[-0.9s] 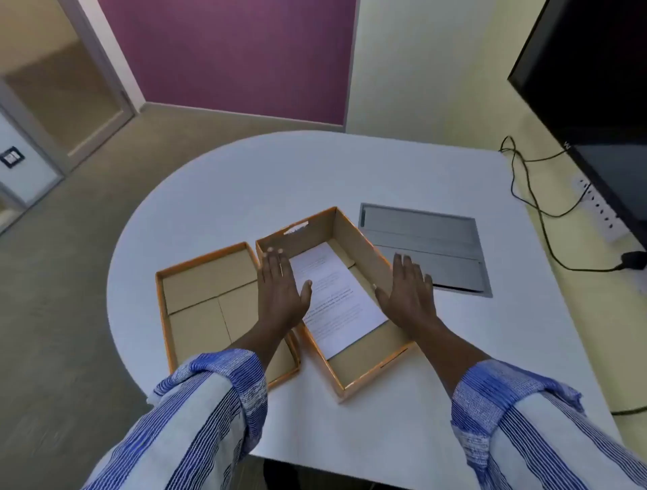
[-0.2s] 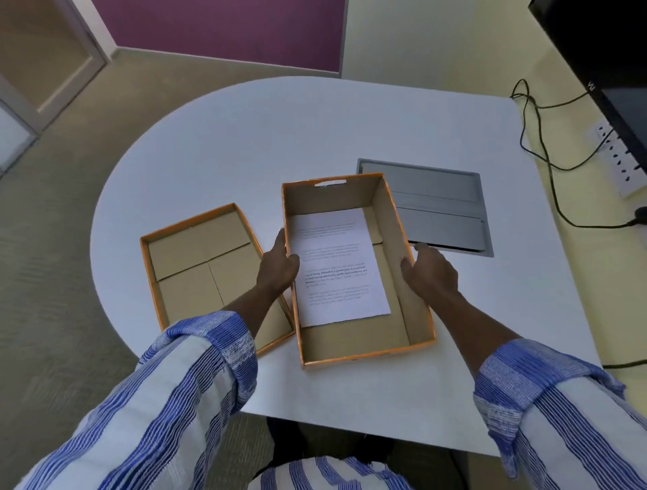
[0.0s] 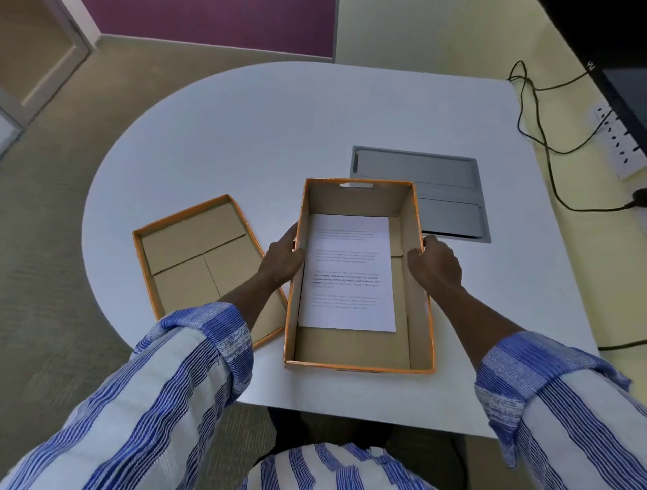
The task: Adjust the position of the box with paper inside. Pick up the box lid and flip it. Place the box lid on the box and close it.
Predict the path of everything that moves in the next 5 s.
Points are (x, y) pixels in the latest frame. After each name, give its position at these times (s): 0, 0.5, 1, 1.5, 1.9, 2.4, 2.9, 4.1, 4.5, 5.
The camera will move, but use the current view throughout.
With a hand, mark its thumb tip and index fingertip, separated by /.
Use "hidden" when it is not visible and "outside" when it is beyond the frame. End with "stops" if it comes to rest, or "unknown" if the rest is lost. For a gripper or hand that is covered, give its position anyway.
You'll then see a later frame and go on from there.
orange cardboard box with paper inside: (359, 276) (366, 289) (360, 282) stops
orange box lid: (207, 271) (207, 271) (210, 283) (196, 283) (186, 243) (196, 206) (291, 219) (376, 291) (377, 305) (379, 313)
left hand: (302, 248)/(303, 221) (293, 246)/(284, 243) (189, 301)/(160, 294) (159, 319)/(155, 318) (123, 242)/(163, 254) (198, 236)/(215, 251) (242, 225)/(251, 243) (318, 307)/(293, 303) (328, 346)/(296, 337) (351, 369)/(290, 339)
right hand: (416, 254)/(420, 254) (400, 255)/(425, 233) (242, 256)/(256, 224) (240, 289)/(270, 271) (155, 240)/(178, 255) (196, 197)/(207, 202) (340, 186)/(342, 195) (415, 321)/(433, 309) (412, 367)/(428, 341) (408, 376)/(425, 342)

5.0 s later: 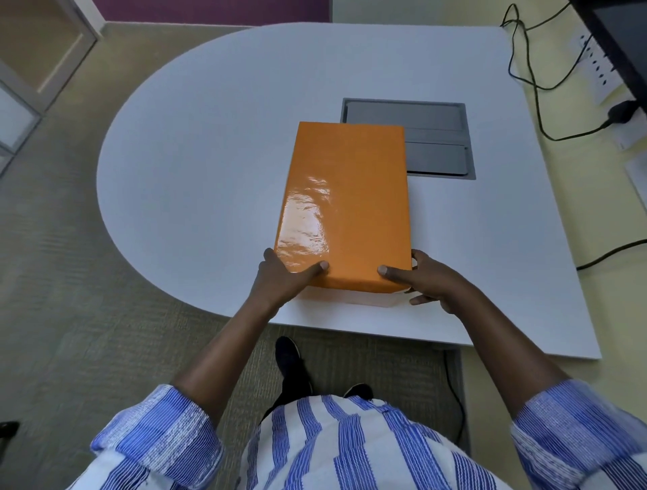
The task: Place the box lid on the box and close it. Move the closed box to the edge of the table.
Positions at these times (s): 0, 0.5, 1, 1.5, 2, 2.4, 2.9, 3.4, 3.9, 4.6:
orange cardboard box with paper inside: (346, 297) hidden hidden hidden hidden (351, 224) (452, 236) (478, 234) (505, 235) (553, 242)
orange box lid: (347, 205) (346, 206) (344, 203) (346, 210) (345, 207) (353, 211) (455, 226) (483, 225) (513, 227) (563, 237)
left hand: (327, 264)/(278, 250) (330, 272)/(264, 246) (325, 257)/(271, 229) (334, 173)/(309, 145) (320, 165)/(299, 145) (303, 173)/(321, 187) (405, 187)/(408, 199) (413, 188)/(437, 199) (445, 191)/(460, 201) (495, 194)/(485, 214)
right hand: (379, 269)/(401, 252) (374, 275)/(409, 248) (365, 247)/(402, 220) (339, 170)/(366, 149) (357, 162)/(387, 144) (388, 176)/(396, 193) (500, 186)/(501, 204) (449, 206)/(473, 181) (471, 214)/(491, 188) (522, 220)/(545, 194)

